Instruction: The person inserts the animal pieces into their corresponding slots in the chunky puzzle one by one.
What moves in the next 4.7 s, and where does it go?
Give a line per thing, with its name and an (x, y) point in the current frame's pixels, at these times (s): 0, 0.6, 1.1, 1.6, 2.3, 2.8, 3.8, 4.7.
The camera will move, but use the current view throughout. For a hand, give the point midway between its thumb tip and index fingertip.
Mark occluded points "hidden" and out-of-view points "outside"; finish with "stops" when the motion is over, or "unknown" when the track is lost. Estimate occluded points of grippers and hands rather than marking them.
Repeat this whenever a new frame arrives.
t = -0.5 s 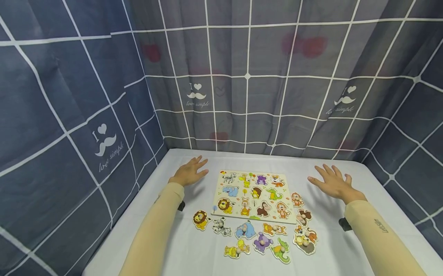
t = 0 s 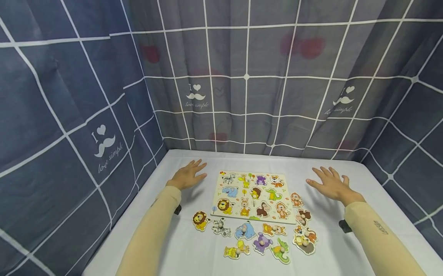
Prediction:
right hand: (311, 175) (309, 177) (310, 180) (309, 182) (307, 184) (307, 187) (305, 189) (303, 191)

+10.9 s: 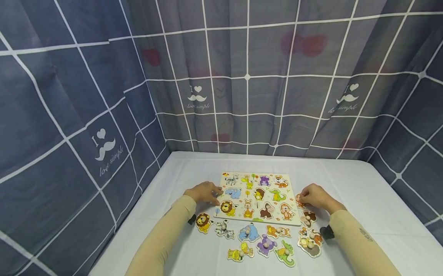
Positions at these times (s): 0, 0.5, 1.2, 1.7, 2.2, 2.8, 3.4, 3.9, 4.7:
light orange monkey puzzle piece: (300, 200) (302, 200) (301, 199) (299, 200) (297, 202) (292, 204) (289, 207) (289, 210) (287, 210)
right hand: (301, 204) (303, 203) (302, 202) (301, 204) (298, 207) (292, 208) (290, 211) (289, 213) (286, 214)

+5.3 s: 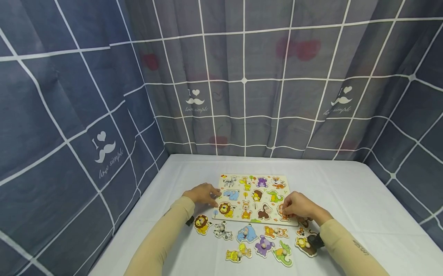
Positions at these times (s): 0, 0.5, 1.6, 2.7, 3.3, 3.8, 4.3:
right hand: (283, 215) (283, 215) (283, 216) (287, 219) (286, 221) (283, 223) (279, 226)

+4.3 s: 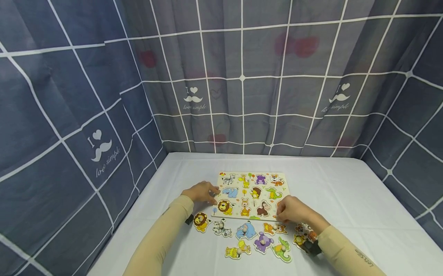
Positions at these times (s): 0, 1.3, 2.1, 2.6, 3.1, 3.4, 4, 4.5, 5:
right hand: (278, 223) (274, 230) stops

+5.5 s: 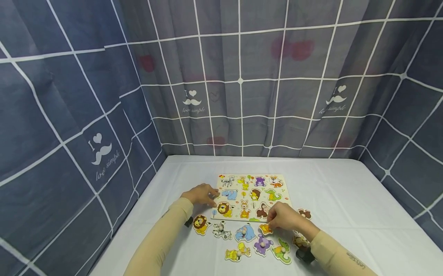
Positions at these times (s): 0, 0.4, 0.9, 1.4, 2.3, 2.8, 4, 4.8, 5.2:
orange kangaroo puzzle piece: (269, 227) (267, 226) (266, 225) (264, 223) (263, 221) (261, 219) (253, 214) (249, 213) (247, 211)
right hand: (269, 229) (268, 228) (265, 228) (263, 225) (260, 222) (258, 219) (252, 214) (248, 213) (246, 212)

